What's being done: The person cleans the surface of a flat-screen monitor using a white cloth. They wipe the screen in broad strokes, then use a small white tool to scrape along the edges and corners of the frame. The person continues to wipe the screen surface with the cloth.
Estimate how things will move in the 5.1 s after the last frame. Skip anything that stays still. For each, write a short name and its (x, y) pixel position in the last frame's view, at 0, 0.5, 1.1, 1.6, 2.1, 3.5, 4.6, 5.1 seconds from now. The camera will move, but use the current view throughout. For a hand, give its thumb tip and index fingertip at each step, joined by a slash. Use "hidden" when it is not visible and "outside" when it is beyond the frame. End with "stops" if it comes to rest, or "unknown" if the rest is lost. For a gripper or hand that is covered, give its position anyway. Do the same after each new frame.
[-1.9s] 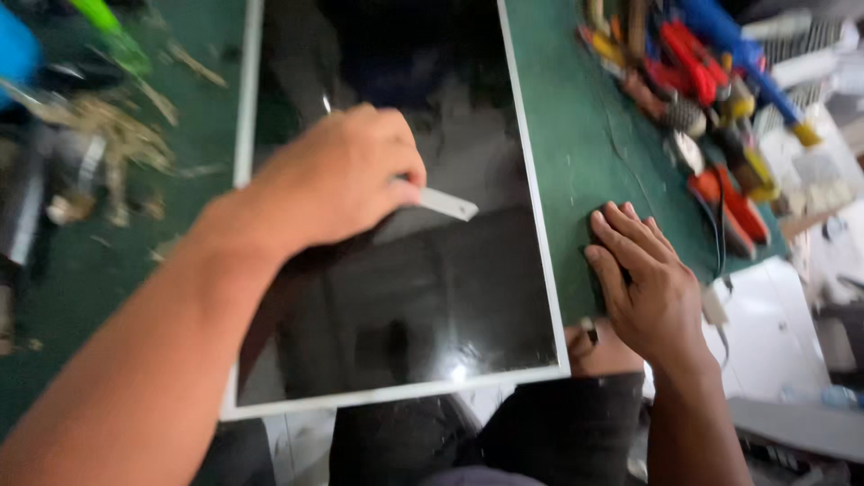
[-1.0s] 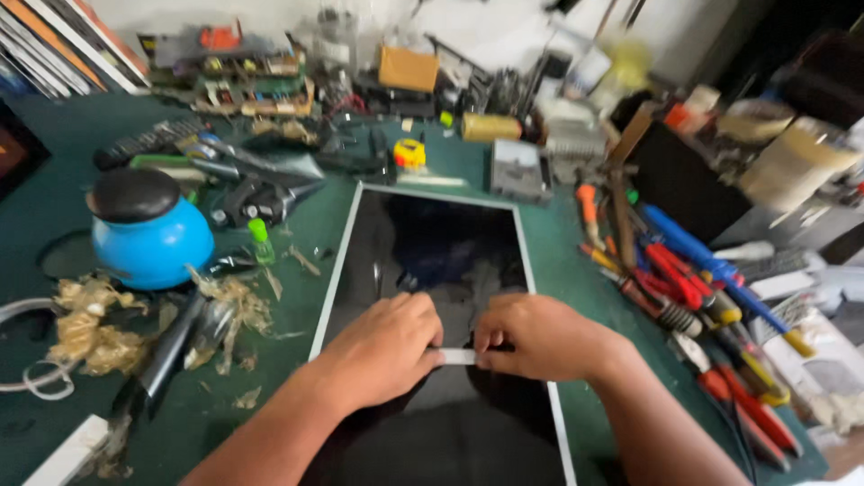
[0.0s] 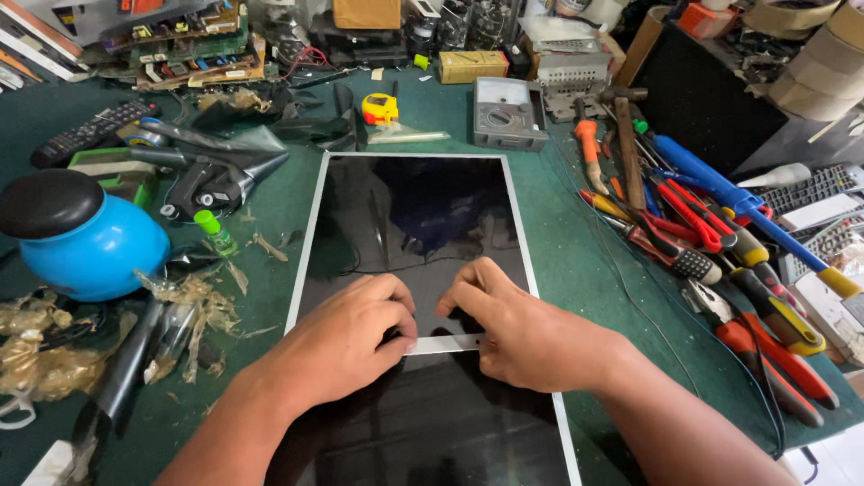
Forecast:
silver snap-off cutter blade: (443, 344) (443, 341) (440, 343) (435, 334) (440, 283) hidden hidden hidden
left hand: (411, 346)/(411, 353) (415, 360)/(414, 352) (403, 352)/(398, 360) (423, 365)/(414, 337) (408, 301)/(410, 309) (387, 356)/(383, 293) (409, 391)/(410, 296) (405, 387)/(407, 299)
right hand: (499, 355)/(441, 322) (506, 341)/(432, 319) (494, 350)/(430, 328) (495, 355)/(424, 324) (475, 290)/(472, 240) (456, 449)/(433, 465) outside outside

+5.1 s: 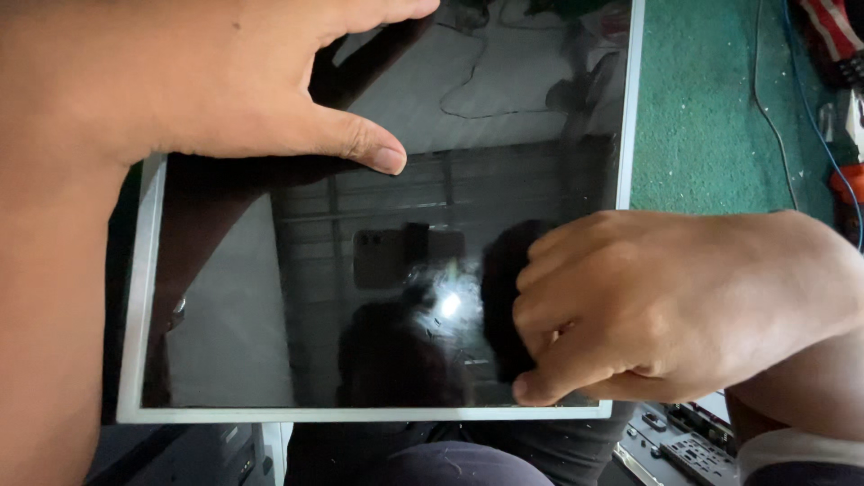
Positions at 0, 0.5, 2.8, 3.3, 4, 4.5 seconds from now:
white-framed flat LCD panel: (394, 115) (394, 115) (394, 115) outside (460, 136) (480, 183)
right hand: (540, 386)/(531, 407) (526, 400)/(531, 409) outside outside outside outside/(828, 150)

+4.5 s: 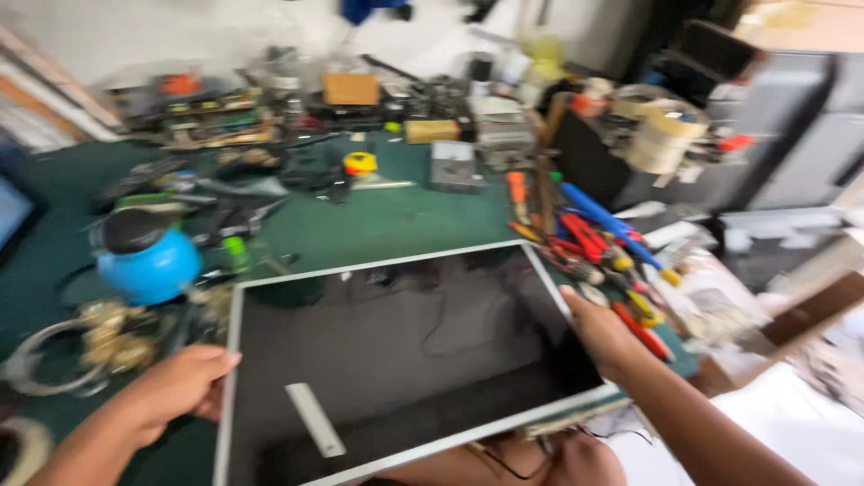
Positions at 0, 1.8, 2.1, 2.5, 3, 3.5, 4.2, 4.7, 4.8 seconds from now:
silver snap-off cutter blade: (315, 420) (315, 420) (315, 420) (315, 386) (330, 394) (315, 360) (321, 371) (334, 372) (339, 370)
left hand: (239, 364)/(234, 390) (226, 327)/(206, 336) (233, 288)/(227, 302) (251, 289)/(248, 290) (237, 292)/(253, 285) (239, 290)/(255, 286) stops

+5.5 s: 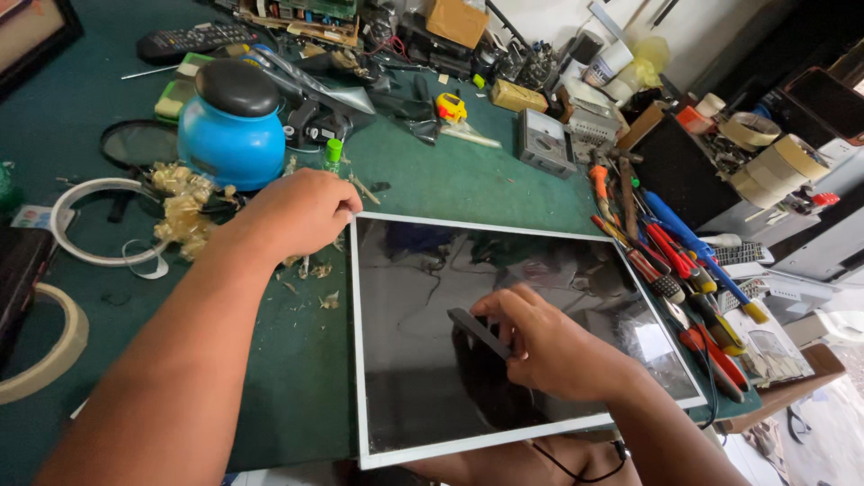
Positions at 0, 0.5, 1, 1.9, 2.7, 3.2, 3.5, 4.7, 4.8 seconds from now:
silver snap-off cutter blade: (481, 335) (432, 326) (401, 330) (370, 385) (372, 383) (369, 385) (370, 383) (368, 394) (368, 404)
right hand: (524, 374)/(476, 328) (474, 344)/(442, 328) (429, 341)/(395, 326) (392, 395)/(382, 387) (393, 395)/(385, 384) (391, 398)/(384, 387) (391, 399)/(384, 386) (392, 410)/(387, 399) (391, 420)/(385, 408)

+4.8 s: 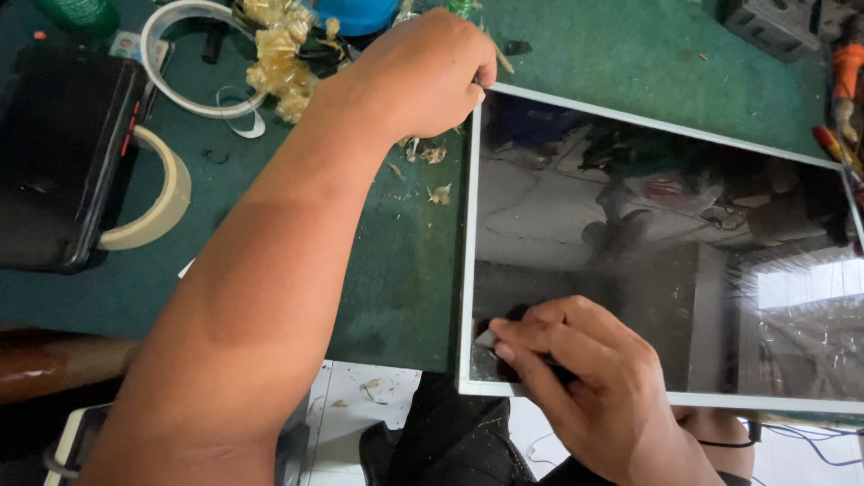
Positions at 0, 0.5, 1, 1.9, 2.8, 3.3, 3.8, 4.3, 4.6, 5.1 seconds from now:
silver snap-off cutter blade: (487, 339) (487, 349) (492, 335) (487, 345) (487, 365) (486, 354) (489, 362) (493, 359) (492, 347) (496, 334)
left hand: (474, 89)/(487, 96) (474, 93)/(485, 100) (470, 93)/(473, 113) (470, 94)/(457, 115) (470, 96)/(452, 105) (474, 99)/(476, 106) (459, 96)/(450, 101) (473, 102)/(454, 102) (466, 97)/(453, 101) (459, 99)/(452, 101)
right hand: (505, 354)/(498, 338) (506, 359)/(501, 342) (509, 353)/(507, 346) (503, 357)/(514, 361) (510, 375)/(501, 364) (510, 370)/(495, 353) (510, 370)/(503, 359) (512, 365)/(498, 355) (515, 358)/(499, 348) (516, 344)/(503, 323)

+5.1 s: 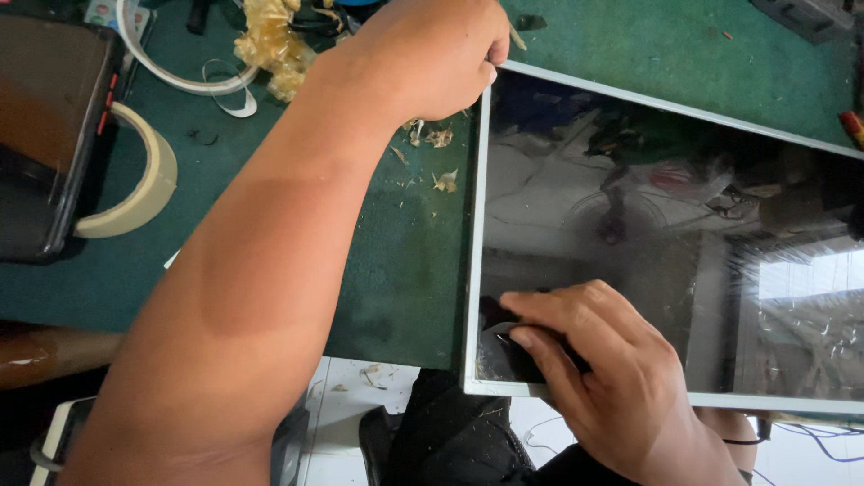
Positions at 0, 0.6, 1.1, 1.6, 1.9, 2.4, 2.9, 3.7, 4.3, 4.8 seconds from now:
silver snap-off cutter blade: (504, 329) (488, 354) (486, 360) (489, 352) (491, 359) (486, 363) (487, 370) (486, 369) (488, 357) (489, 343)
left hand: (466, 72)/(459, 73) (482, 71)/(490, 73) (479, 71)/(483, 80) (481, 71)/(472, 95) (480, 71)/(483, 85) (482, 71)/(469, 95) (483, 70)/(491, 76) (482, 68)/(485, 83) (484, 73)/(485, 82) (484, 70)/(464, 76)
right hand: (524, 340)/(511, 317) (516, 355)/(497, 346) (510, 364)/(493, 353) (511, 361)/(496, 349) (516, 365)/(497, 355) (511, 371)/(497, 363) (513, 381)/(494, 364) (508, 376)/(497, 369) (511, 364)/(504, 348) (513, 361)/(498, 346)

